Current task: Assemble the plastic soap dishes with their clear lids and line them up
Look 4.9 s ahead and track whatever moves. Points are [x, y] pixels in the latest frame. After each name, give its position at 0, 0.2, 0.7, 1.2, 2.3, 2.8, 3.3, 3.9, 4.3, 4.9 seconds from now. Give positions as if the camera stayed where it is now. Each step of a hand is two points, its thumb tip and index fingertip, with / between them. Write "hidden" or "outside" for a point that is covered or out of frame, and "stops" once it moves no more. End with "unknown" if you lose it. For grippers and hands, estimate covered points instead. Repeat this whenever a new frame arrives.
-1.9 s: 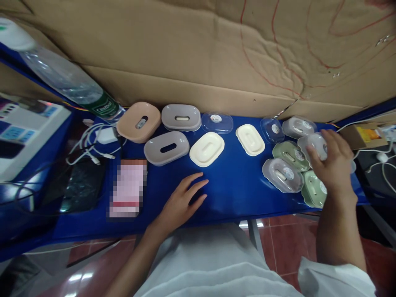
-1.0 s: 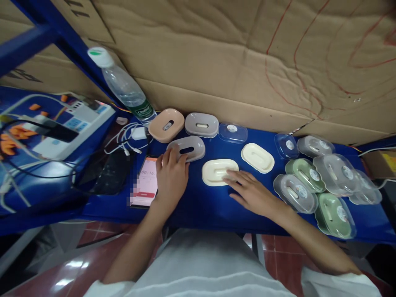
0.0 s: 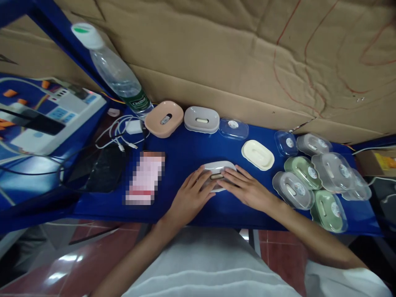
gray soap dish tray: [218, 175] [217, 176] [215, 180] [213, 184] [205, 234] [204, 232] [204, 225] [203, 231] [201, 233] [197, 241]
clear plastic lid: [286, 144] [286, 144] [285, 144] [281, 139] [205, 231] [205, 229] [205, 222] [203, 228] [201, 230] [197, 239]
left hand: [212, 192]/[218, 182] [210, 193]/[217, 185] [210, 192]/[212, 176] [208, 201]/[210, 176] [207, 220]/[205, 186] [208, 219]/[207, 188] [207, 212]/[206, 185] [207, 214]/[205, 185] [207, 212]/[205, 185] [199, 209]/[197, 185]
right hand: [232, 191]/[216, 183] [234, 190]/[218, 186] [280, 141]/[289, 134] [275, 144]/[285, 134] [220, 215]/[211, 204] [216, 210]/[210, 199] [217, 205]/[226, 181] [220, 207]/[224, 186] [224, 205]/[227, 186] [249, 162]/[247, 153]

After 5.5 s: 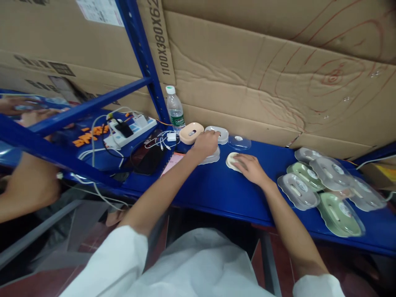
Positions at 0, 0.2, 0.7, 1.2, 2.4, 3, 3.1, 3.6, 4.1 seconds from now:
gray soap dish tray: [218, 134] [220, 135] [229, 136] [239, 137] [233, 176] [229, 175] [230, 174] [228, 175] [224, 175]
clear plastic lid: [239, 142] [239, 142] [239, 142] [239, 142] [239, 142] [251, 151] [252, 153] [228, 171] [224, 172]
cream soap dish base: [236, 162] [237, 161] [240, 162] [255, 159] [236, 147] stops
left hand: [215, 144]/[219, 136] [223, 140]/[221, 135] [229, 140]/[228, 141] [241, 146]/[242, 141] [227, 188]/[231, 177] [223, 187]/[227, 177] [222, 187]/[225, 174] [223, 187]/[217, 160] [223, 186]/[217, 160]
right hand: [234, 164]/[232, 159] [235, 166]/[232, 162] [235, 169]/[232, 162] [250, 167]/[243, 160] [241, 168]/[237, 167] [241, 154]/[246, 145] [242, 157]/[249, 146] [233, 181]/[226, 163] [221, 185]/[215, 171]

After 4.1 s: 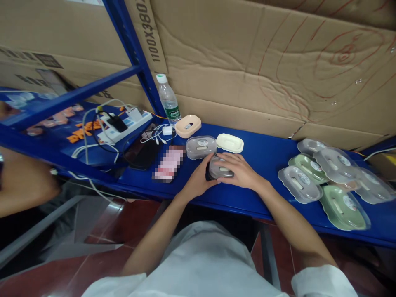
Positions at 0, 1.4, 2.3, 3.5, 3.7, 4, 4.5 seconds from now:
gray soap dish tray: [221, 169] [228, 166] [270, 151] stops
clear plastic lid: [222, 166] [229, 162] [271, 147] stops
cream soap dish base: [230, 143] [230, 143] [237, 146] [220, 167] [216, 168] [213, 169] hidden
peach soap dish tray: [188, 125] [188, 125] [213, 130] [220, 155] [217, 159] [215, 160] [218, 157]
clear plastic lid: hidden hidden [215, 141] [203, 140] stops
left hand: [221, 180]/[214, 153] [220, 172]/[223, 160] [209, 134]/[210, 133] [218, 166]/[224, 160] [219, 173]/[224, 166] [214, 173]/[217, 162] [213, 172]/[218, 161]
right hand: [219, 179]/[212, 164] [225, 172]/[220, 157] [234, 158]/[231, 150] [228, 168]/[221, 169] [227, 165]/[223, 158] [223, 173]/[215, 162] [226, 168]/[217, 160]

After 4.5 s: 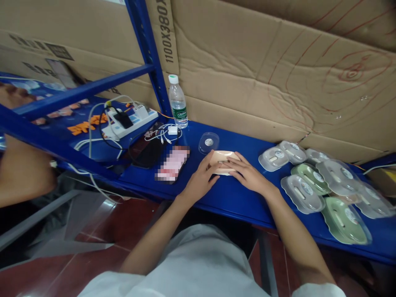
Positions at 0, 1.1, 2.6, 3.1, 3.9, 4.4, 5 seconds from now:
gray soap dish tray: [273, 158] [273, 158] [273, 158] [253, 155] [245, 163] [243, 155] [255, 151]
clear plastic lid: [275, 155] [275, 155] [275, 155] [254, 152] [264, 144] stops
peach soap dish tray: [224, 162] [232, 164] [237, 153] [222, 139] [227, 141] [227, 144] [225, 133]
clear plastic lid: [209, 143] [212, 140] [237, 149] [224, 136] [230, 137] [215, 128] [215, 128]
cream soap dish base: hidden hidden hidden hidden [242, 167] [235, 160] [233, 176]
left hand: [217, 176]/[222, 165] [218, 147]/[211, 138] [229, 158]/[230, 142] [216, 145]/[212, 129] [225, 146]/[223, 136] [223, 144]/[222, 140] [221, 142]/[226, 136]
right hand: [230, 173]/[222, 164] [232, 173]/[228, 166] [241, 159]/[245, 143] [250, 158]/[255, 145] [244, 159]/[241, 154] [241, 163]/[235, 156] [242, 161]/[239, 158]

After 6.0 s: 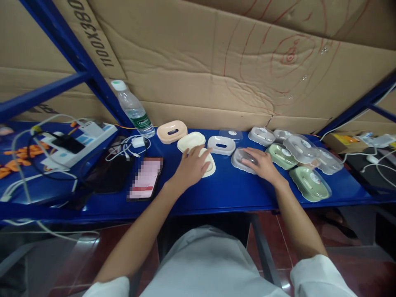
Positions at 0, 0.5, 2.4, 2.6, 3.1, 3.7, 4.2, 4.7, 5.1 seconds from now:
gray soap dish tray: [261, 137] [261, 137] [258, 135] [256, 131] [207, 133] [209, 118] [215, 124] [223, 132] [223, 132]
cream soap dish base: hidden hidden hidden hidden [209, 141] [191, 126] [192, 133] [186, 148] [183, 146]
clear plastic lid: [262, 134] [262, 134] [258, 133] [257, 129] [221, 122] hidden hidden hidden hidden
gray soap dish tray: [221, 145] [221, 145] [212, 145] [213, 146] [211, 148] stops
gray soap dish with cream base: [246, 160] [240, 167] [193, 129] stops
clear plastic lid: [247, 157] [229, 155] stops
green soap dish tray: [282, 156] [273, 153] [232, 131] stops
clear plastic lid: [284, 153] [274, 151] [251, 145] stops
gray soap dish tray: [300, 149] [300, 149] [300, 149] [300, 149] [300, 149] [300, 149] [300, 149] [277, 148] [238, 128]
cream soap dish base: hidden hidden hidden hidden [285, 150] [285, 150] [285, 150] [278, 144] [243, 123]
left hand: [207, 161]/[211, 149] [236, 174]/[239, 170] [216, 149]/[222, 146] [218, 146]/[222, 138] [211, 134]/[198, 119] [199, 128]/[186, 113] [191, 135]/[193, 127] [211, 143]/[214, 136] [217, 137]/[212, 125]
right hand: [244, 159]/[242, 149] [267, 154]/[272, 145] [257, 139]/[262, 127] [254, 137]/[261, 126] [218, 125]/[219, 117] [211, 127]/[210, 123] [225, 130]/[220, 124] [268, 150]/[282, 145] [239, 132]/[245, 121]

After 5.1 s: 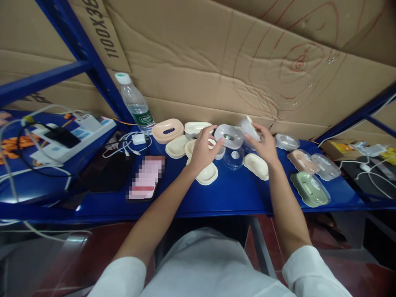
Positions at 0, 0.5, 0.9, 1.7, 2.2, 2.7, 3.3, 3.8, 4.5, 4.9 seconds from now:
gray soap dish tray: [250, 131] [205, 120] [203, 120] [195, 124] [197, 120] [191, 122] [170, 119] [180, 126] [181, 126] [183, 127]
cream soap dish base: [252, 126] [207, 120] [204, 121] [199, 117] [198, 123] [196, 112] [236, 116] [236, 123] [241, 128] [241, 128]
left hand: [224, 139]/[219, 126] [179, 117]/[167, 110] [201, 127]/[188, 114] [200, 126]/[191, 126] [200, 124]/[188, 124] [198, 121]/[184, 120] [171, 119]/[165, 106] [165, 157]/[163, 154] [203, 128]/[207, 129] [203, 132]/[210, 129]
right hand: [246, 135]/[251, 124] [214, 109]/[204, 113] [215, 105]/[203, 114] [197, 126]/[195, 121] [198, 121]/[196, 116] [199, 128]/[194, 112] [238, 127]/[234, 119] [238, 127]/[234, 124] [283, 140]/[279, 129] [293, 189]/[308, 173]

